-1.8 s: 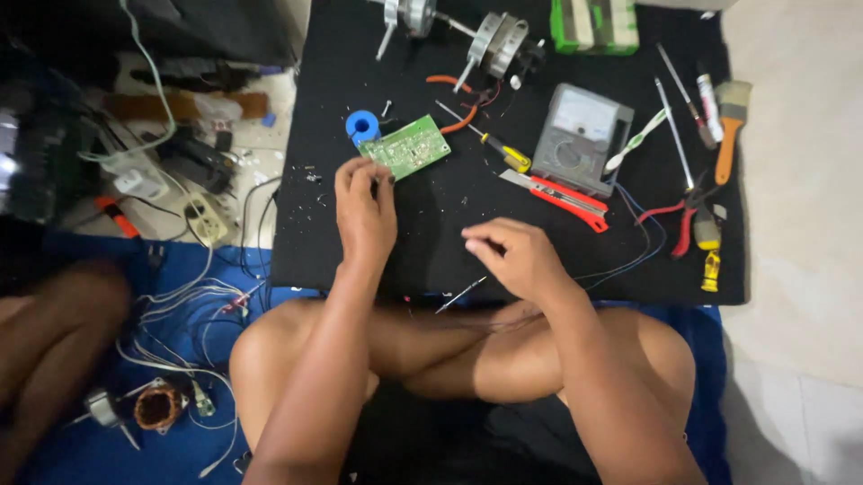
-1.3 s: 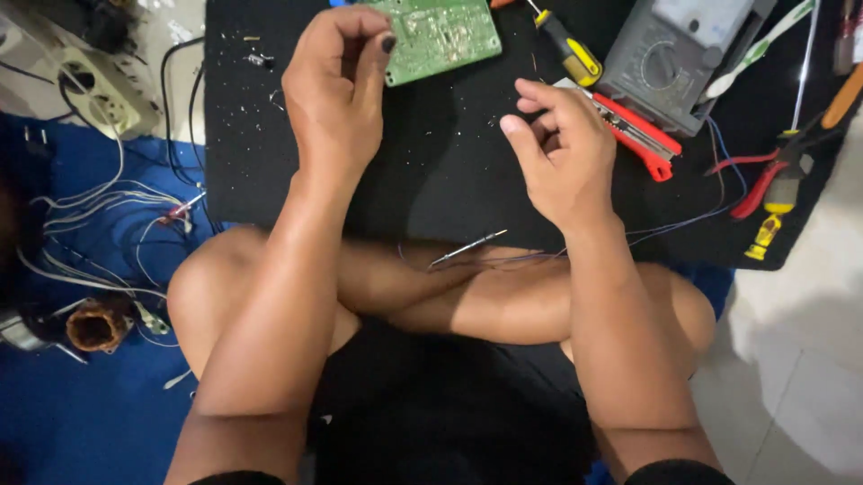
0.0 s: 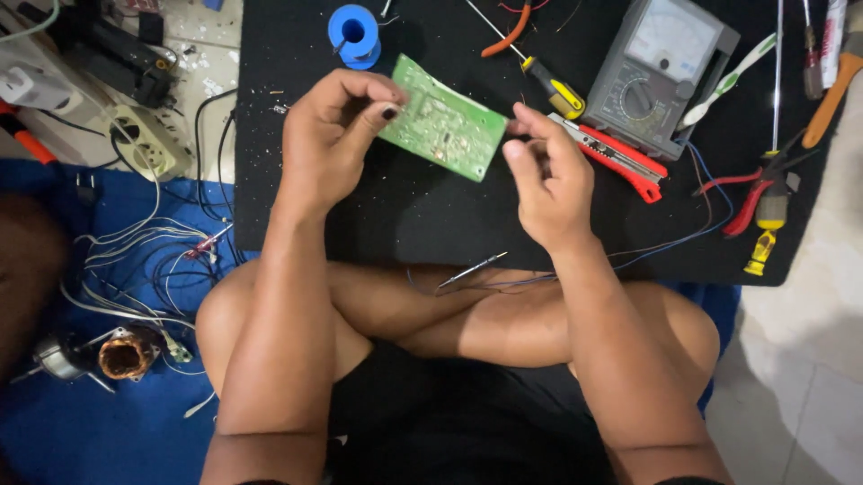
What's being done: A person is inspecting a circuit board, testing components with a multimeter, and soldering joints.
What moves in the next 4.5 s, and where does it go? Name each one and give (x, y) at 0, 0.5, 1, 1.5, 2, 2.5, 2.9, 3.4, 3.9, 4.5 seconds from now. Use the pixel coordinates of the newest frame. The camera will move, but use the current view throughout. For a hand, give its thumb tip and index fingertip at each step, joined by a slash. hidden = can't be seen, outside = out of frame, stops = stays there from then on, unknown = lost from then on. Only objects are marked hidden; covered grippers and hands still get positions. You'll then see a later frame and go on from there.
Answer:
green circuit board: (442, 119) (449, 130) (436, 130) (436, 130) (436, 130) (438, 137) (450, 144) (460, 147) (524, 167) (489, 187)
left hand: (389, 110)/(388, 98) (386, 94)/(386, 87) (422, 132)/(426, 124) (449, 159)/(454, 148) (457, 168)/(461, 156) (393, 123)/(401, 103) (424, 123)/(428, 106) (432, 132)/(435, 114) (393, 102)/(393, 86) (432, 142)/(438, 130)
right hand: (510, 152)/(518, 112) (502, 168)/(499, 148) (481, 163)/(483, 154) (476, 169)/(480, 158) (473, 171)/(475, 161) (472, 167)/(477, 142) (451, 190)/(452, 170) (494, 146)/(506, 116) (587, 167)/(590, 136) (539, 180)/(553, 161)

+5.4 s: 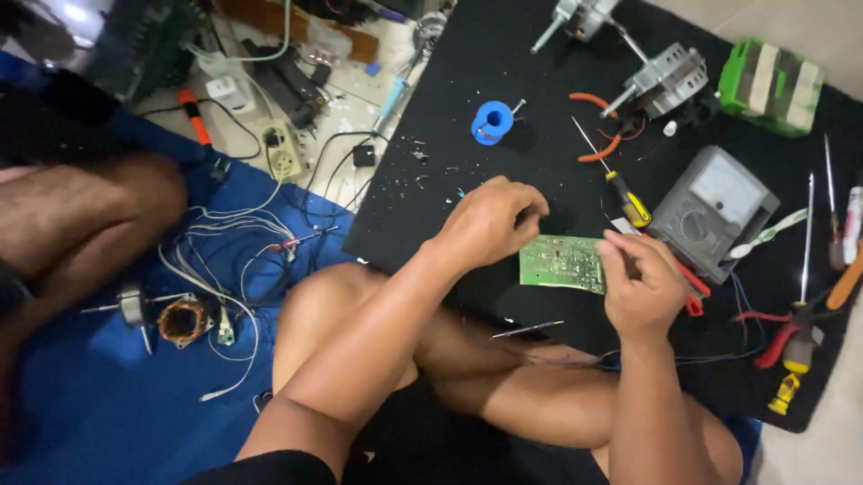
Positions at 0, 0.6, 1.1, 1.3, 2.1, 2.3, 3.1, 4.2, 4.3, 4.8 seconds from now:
light blue soldering iron: (401, 85) (401, 85) (401, 85) (392, 86) (430, 183) (630, 287) (833, 339) (679, 251) (678, 246) (674, 243)
left hand: (532, 224)/(538, 215) (504, 206)/(516, 199) (364, 66)/(365, 68) (377, 124)/(364, 116) (439, 277)/(431, 248) (584, 367)/(574, 341) (484, 440)/(526, 350) (532, 205)/(547, 185) (515, 194)/(526, 184) (530, 208)/(529, 205)
right hand: (600, 240)/(607, 238) (624, 238)/(630, 233) (630, 240)/(634, 236) (636, 244)/(633, 236) (596, 280)/(603, 277) (570, 346)/(582, 328) outside/(834, 376) (705, 272)/(707, 252) (702, 268)/(700, 251) (703, 266)/(699, 248)

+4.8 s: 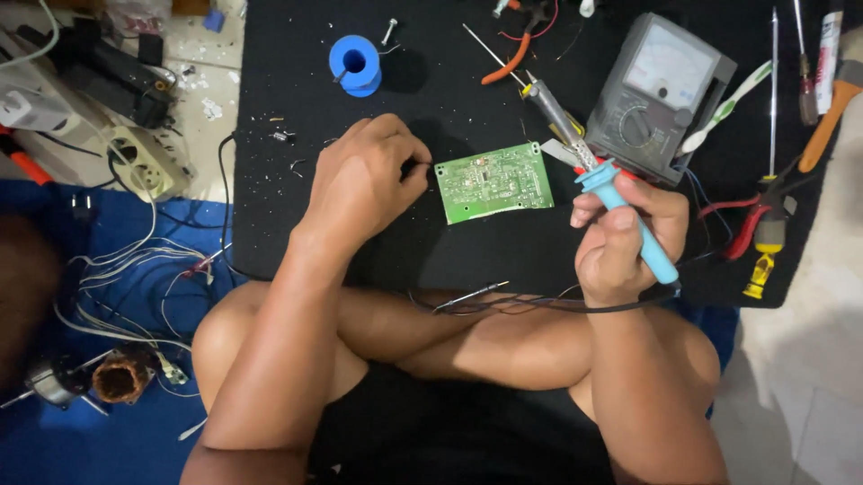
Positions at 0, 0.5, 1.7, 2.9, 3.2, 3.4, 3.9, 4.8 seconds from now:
light blue soldering iron: (596, 175) (583, 188) (568, 207) (582, 212) (639, 243) (605, 249) (583, 268) (558, 268)
left hand: (418, 169)/(417, 164) (462, 194)/(465, 184) (465, 191)/(469, 181) (465, 191)/(470, 181) (459, 192)/(464, 181) (458, 189)/(464, 180) (457, 189)/(461, 175) (456, 188)/(459, 174)
right hand: (627, 208)/(621, 182) (621, 212)/(608, 187) (601, 226)/(590, 202) (614, 237)/(609, 214) (674, 265)/(673, 246) (610, 277)/(627, 251) (598, 277)/(608, 262) (565, 276)/(581, 264)

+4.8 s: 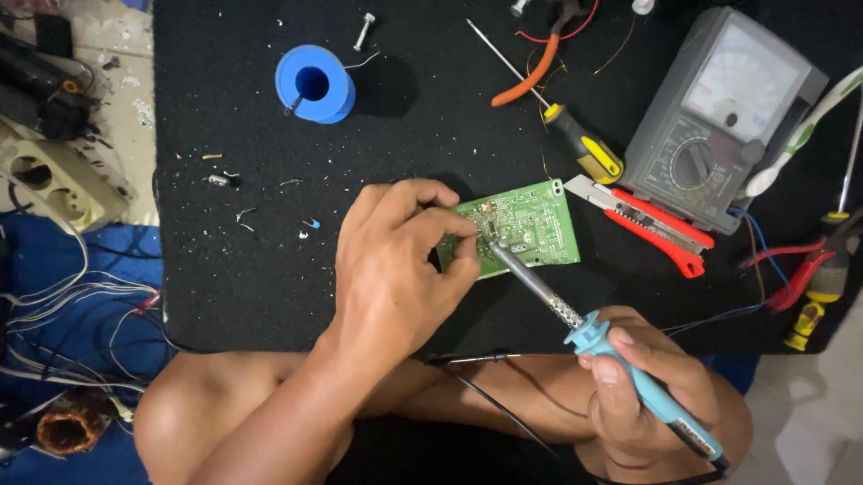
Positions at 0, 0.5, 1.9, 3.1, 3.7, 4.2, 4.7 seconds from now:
right hand: (601, 362)/(624, 349) (596, 364)/(613, 345) (589, 370)/(607, 348) (606, 377)/(627, 345) (610, 376)/(629, 347) (619, 371)/(633, 353) (592, 378)/(613, 346)

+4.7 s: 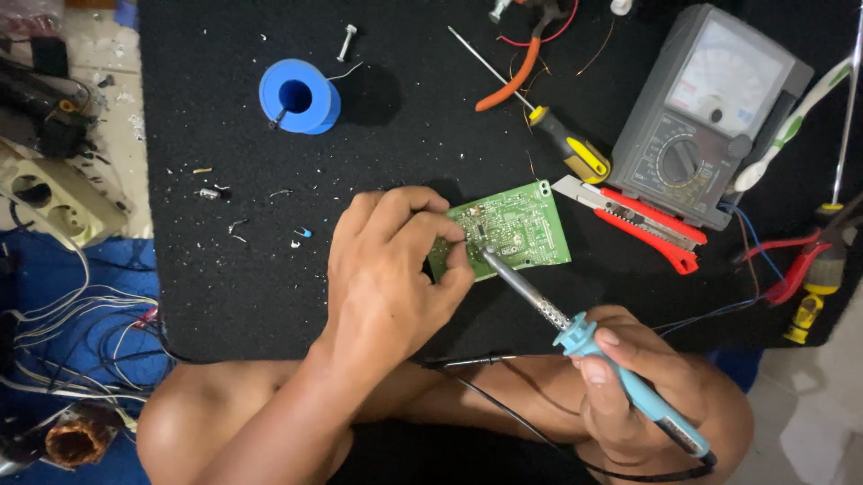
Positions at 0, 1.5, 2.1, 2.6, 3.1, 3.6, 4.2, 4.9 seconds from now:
light blue soldering iron: (576, 334) (574, 334) (585, 335) (586, 335) (587, 332) (591, 324) (622, 307) (663, 322)
left hand: (455, 248)/(454, 234) (453, 245)/(452, 235) (452, 247)/(452, 234) (454, 248)/(454, 235) (455, 246)/(454, 235) (455, 248)/(457, 227) (452, 258)/(460, 212) (453, 246)/(445, 214)
right hand: (587, 374)/(608, 342) (585, 368)/(602, 346) (603, 367)/(619, 340) (603, 367)/(619, 348) (604, 363)/(620, 342) (608, 358)/(625, 336) (642, 339)/(664, 323) (690, 343)/(693, 324)

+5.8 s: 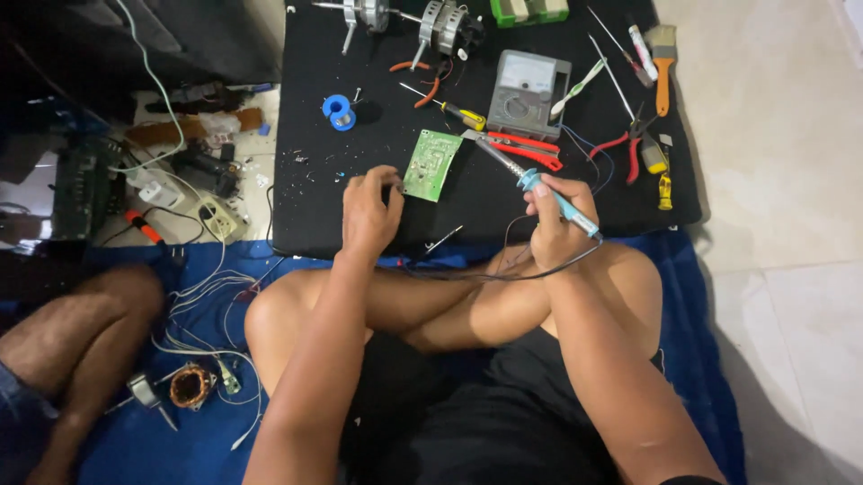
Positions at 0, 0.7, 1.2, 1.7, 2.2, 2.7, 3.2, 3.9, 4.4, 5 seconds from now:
green circuit board: (430, 164) (439, 171) (413, 175) (398, 166) stops
light blue soldering iron: (529, 181) (538, 171) (551, 179) (548, 186) (509, 178) (502, 178) (491, 192) (483, 191) stops
blue solder wire spool: (338, 112) (338, 112) (338, 112) (338, 112) (339, 114) (355, 129) (371, 153) (380, 158) stops
left hand: (397, 191)/(395, 174) (435, 169)/(456, 166) (405, 203)/(401, 154) (352, 151)/(332, 118) (352, 135)/(329, 100) (374, 150)/(360, 118) (388, 169)/(384, 140) (396, 175)/(389, 144) stops
right hand: (542, 181)/(544, 177) (553, 176)/(553, 171) (567, 184)/(567, 179) (563, 190)/(563, 185) (521, 181)/(523, 175) (518, 186)/(520, 172) (510, 194)/(511, 185) (500, 194)/(499, 185) stops

